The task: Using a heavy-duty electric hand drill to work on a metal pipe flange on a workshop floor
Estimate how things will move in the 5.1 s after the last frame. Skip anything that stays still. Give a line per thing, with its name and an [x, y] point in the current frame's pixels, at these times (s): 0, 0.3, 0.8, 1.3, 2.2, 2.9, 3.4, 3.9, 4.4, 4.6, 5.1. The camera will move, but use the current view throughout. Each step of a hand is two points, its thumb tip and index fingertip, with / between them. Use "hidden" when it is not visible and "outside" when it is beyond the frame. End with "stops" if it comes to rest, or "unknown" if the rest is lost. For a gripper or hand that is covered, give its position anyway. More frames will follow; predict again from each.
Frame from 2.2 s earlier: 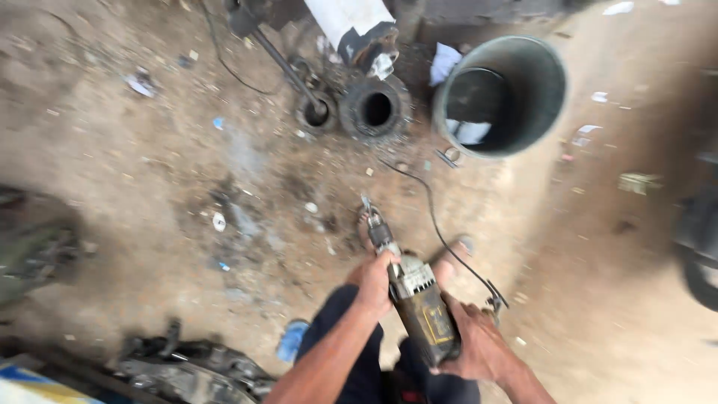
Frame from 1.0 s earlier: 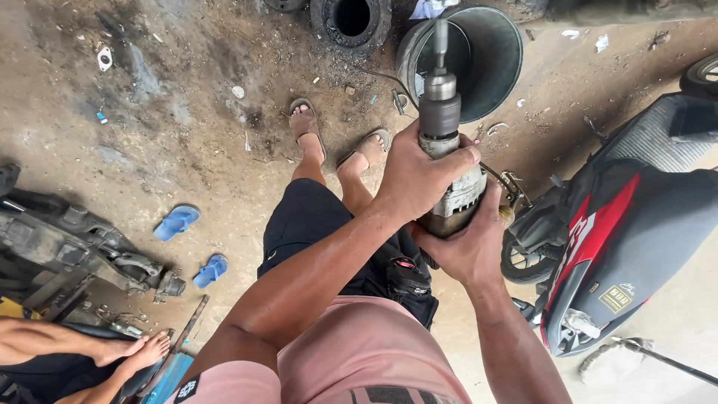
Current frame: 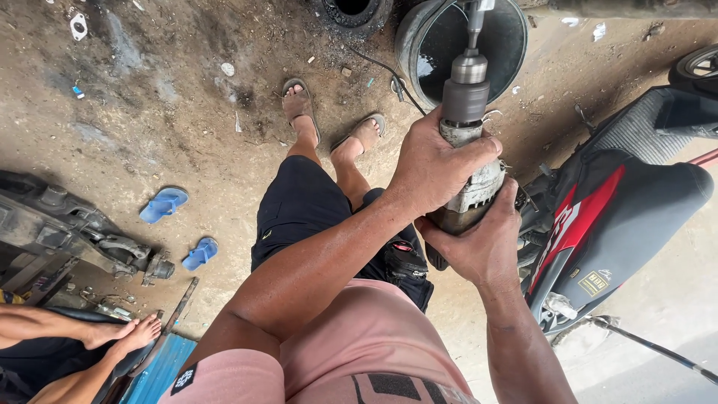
left hand: [498, 152]/[488, 132] [492, 152]/[483, 129] [486, 152]/[475, 131] [486, 153]/[471, 132] [497, 147]/[480, 129] [493, 148]/[476, 127] [486, 150]/[467, 131] [483, 141]/[465, 129] [481, 142]/[462, 129] [480, 143]/[459, 130] [487, 138]/[475, 123]
right hand: [417, 219]/[487, 186] [412, 218]/[481, 187] [413, 222]/[475, 187] [403, 216]/[466, 182] [418, 222]/[482, 189] [417, 220]/[481, 182] [410, 221]/[464, 181] [414, 223]/[457, 180] [413, 225]/[452, 176] [414, 227]/[451, 175] [420, 219]/[473, 184]

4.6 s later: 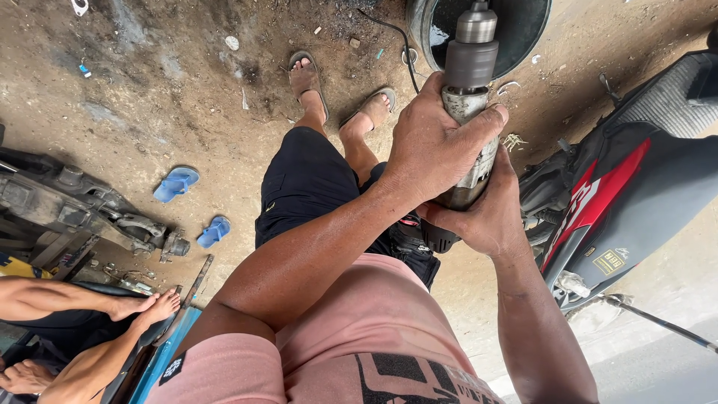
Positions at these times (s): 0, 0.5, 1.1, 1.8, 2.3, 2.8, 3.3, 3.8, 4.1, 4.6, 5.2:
corded electric hand drill: [466, 146] [473, 144] [475, 143] [460, 150] [461, 150] [457, 147] [447, 147] [446, 147] [448, 145] [448, 148] [407, 172]
left hand: [496, 113]/[473, 100] [504, 108]/[491, 92] [506, 108]/[493, 95] [497, 112]/[479, 108] [494, 110]/[473, 104] [490, 109]/[473, 102] [481, 109]/[460, 100] [480, 107]/[466, 95] [486, 106]/[461, 95] [488, 111]/[462, 100] [417, 134]/[402, 123]
right hand: [423, 204]/[464, 149] [429, 196]/[486, 158] [430, 195]/[489, 155] [418, 207]/[478, 163] [417, 211]/[467, 165] [413, 209]/[468, 168] [402, 207]/[453, 159] [399, 210]/[447, 164] [404, 210]/[447, 159] [403, 213]/[442, 162] [385, 229]/[422, 183]

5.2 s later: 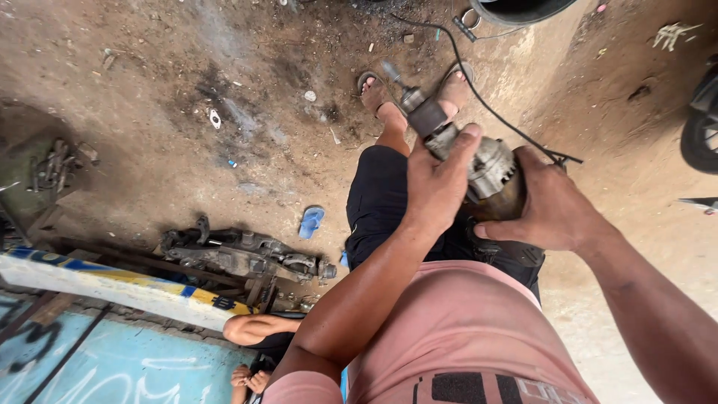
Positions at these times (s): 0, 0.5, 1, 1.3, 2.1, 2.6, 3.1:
corded electric hand drill: [482, 168] [408, 190] [394, 194] [440, 197] [602, 226] [675, 182] [348, 186]
left hand: [473, 131]/[459, 121] [387, 142]/[389, 153] [369, 149]/[368, 155] [419, 158]/[415, 164] [650, 244]/[621, 211] [293, 150]/[287, 141] [143, 91]/[156, 94]
right hand: [477, 234]/[509, 170] [445, 272]/[444, 179] [426, 280]/[431, 186] [460, 260]/[465, 177] [557, 265]/[580, 213] [575, 258]/[623, 208] [290, 272]/[352, 168]

